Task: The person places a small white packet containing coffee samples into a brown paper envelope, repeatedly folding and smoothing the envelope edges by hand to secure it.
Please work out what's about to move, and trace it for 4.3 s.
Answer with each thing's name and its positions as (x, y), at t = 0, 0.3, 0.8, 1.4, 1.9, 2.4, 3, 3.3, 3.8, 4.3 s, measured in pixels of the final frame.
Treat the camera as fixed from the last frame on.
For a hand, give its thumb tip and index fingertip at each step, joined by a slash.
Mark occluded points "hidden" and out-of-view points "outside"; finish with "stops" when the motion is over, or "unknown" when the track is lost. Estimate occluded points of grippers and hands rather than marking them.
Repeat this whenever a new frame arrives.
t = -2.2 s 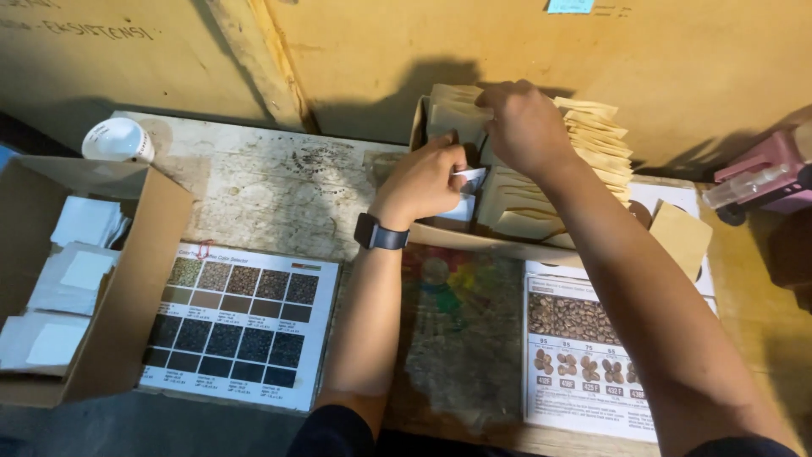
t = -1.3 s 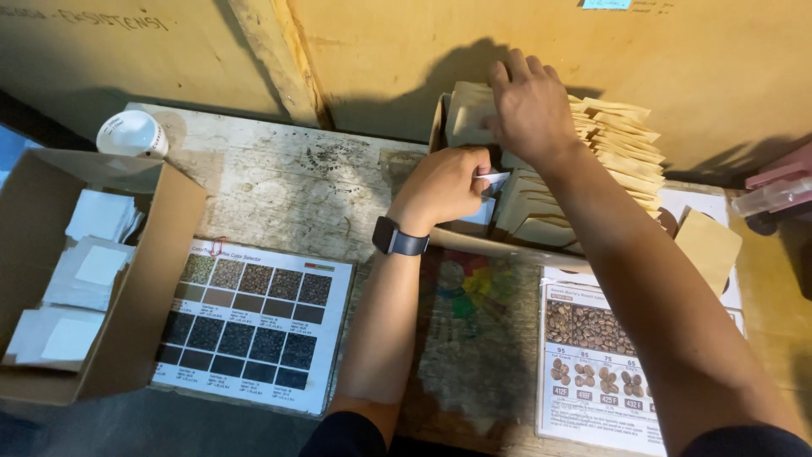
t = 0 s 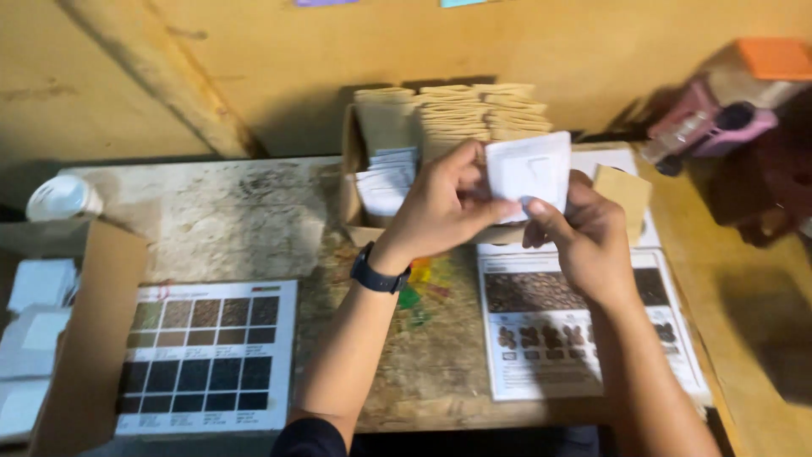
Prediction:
small white coffee packet: (529, 173) (603, 298) (594, 326) (601, 320) (596, 325) (582, 330) (590, 329) (591, 326) (592, 318) (596, 298)
left hand: (517, 206)/(508, 170) (578, 294)/(597, 278) (594, 304)/(588, 303) (583, 311)/(570, 299) (583, 312)/(581, 298) (593, 317)/(595, 321) (583, 309)/(557, 325) (588, 300)/(591, 300) (580, 324)/(567, 308) (564, 300)/(560, 279)
right hand: (529, 200)/(530, 209) (598, 304)/(614, 284) (580, 328)/(587, 328) (582, 324)/(586, 339) (577, 326)/(579, 358) (560, 333)/(571, 363) (583, 325)/(582, 332) (575, 327)/(577, 321) (603, 317)/(641, 288) (608, 233)/(617, 207)

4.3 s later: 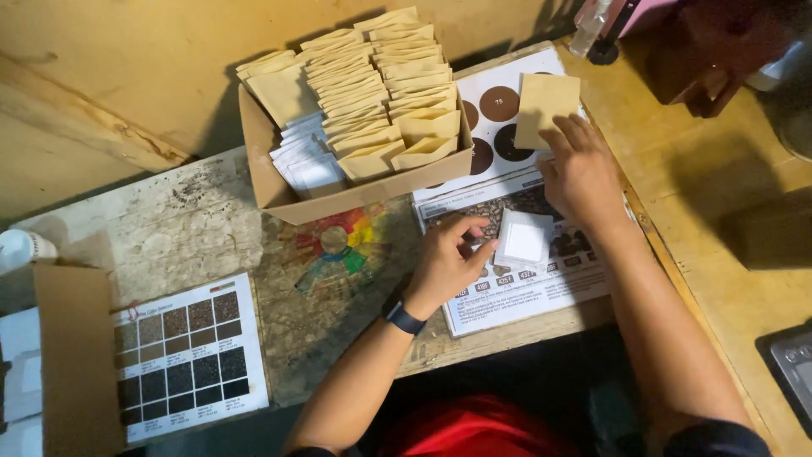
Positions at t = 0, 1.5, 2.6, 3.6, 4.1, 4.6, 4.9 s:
brown paper envelope: (547, 109) (482, 264) (489, 286) (493, 291) stops
left hand: (495, 245)/(487, 225) (497, 281)/(491, 211) (507, 316)/(513, 234) (508, 323)/(519, 238) (512, 323)/(527, 242) stops
right hand: (541, 162)/(541, 133) (508, 270)/(510, 268) (518, 285)/(514, 278) (517, 296)/(516, 295) (521, 289)/(520, 295) stops

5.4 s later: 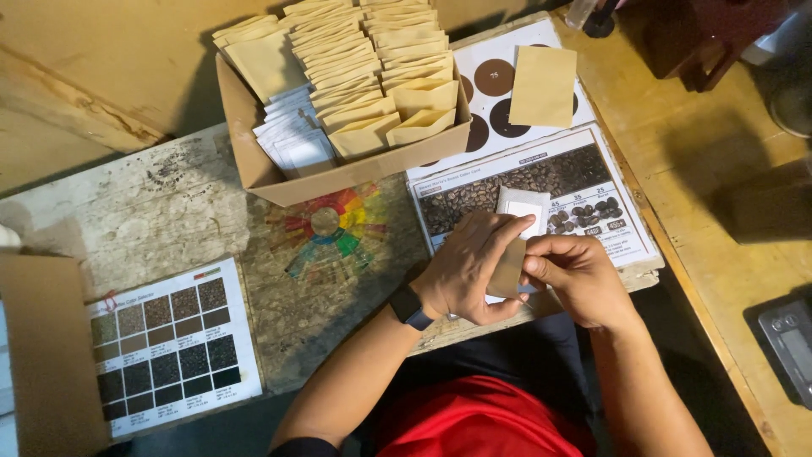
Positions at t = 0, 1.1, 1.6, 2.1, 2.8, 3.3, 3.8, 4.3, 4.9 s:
brown paper envelope: (507, 269) (509, 269) (508, 269) (509, 270) (510, 270) (509, 272) (517, 267) (515, 230) (537, 221)
left hand: (522, 301)/(534, 217) (522, 300)/(533, 216) (520, 301)/(533, 216) (523, 299)/(535, 217) (522, 299)/(536, 218) (523, 300)/(538, 220) (537, 328)/(532, 214) (524, 286)/(520, 237) (510, 241)/(511, 251)
right hand: (519, 264)/(520, 268) (528, 261)/(525, 269) (518, 269)/(518, 270) (525, 265)/(523, 272) (527, 268)/(526, 270) (525, 270)/(523, 274) (532, 263)/(536, 259) (528, 265)/(534, 270) (527, 250)/(530, 250)

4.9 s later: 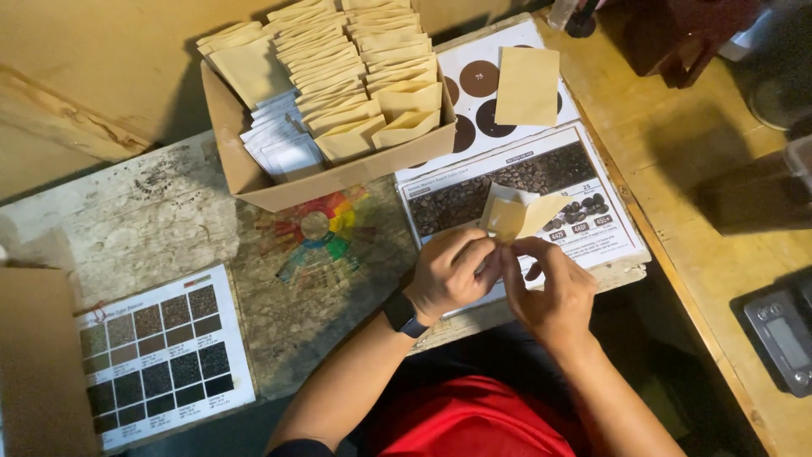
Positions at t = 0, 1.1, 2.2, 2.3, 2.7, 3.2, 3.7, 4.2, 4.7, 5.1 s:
brown paper envelope: (521, 218) (451, 239) (432, 240) (433, 241) (430, 236) (440, 233) (441, 236) stops
left hand: (496, 239)/(497, 249) (442, 212)/(443, 173) (409, 220)/(399, 170) (410, 221)/(401, 170) (409, 223)/(416, 164) (430, 234)/(436, 167) (433, 233)/(441, 164) (436, 233)/(440, 164) (438, 232)/(433, 161) (408, 212)/(450, 166)
right hand: (514, 247)/(516, 248) (484, 269)/(485, 279) (463, 275)/(452, 277) (460, 283)/(450, 274) (455, 286)/(456, 289) (457, 287)/(457, 289) (452, 282)/(454, 287) (454, 283)/(455, 283) (460, 283)/(464, 283) (444, 281)/(454, 286)

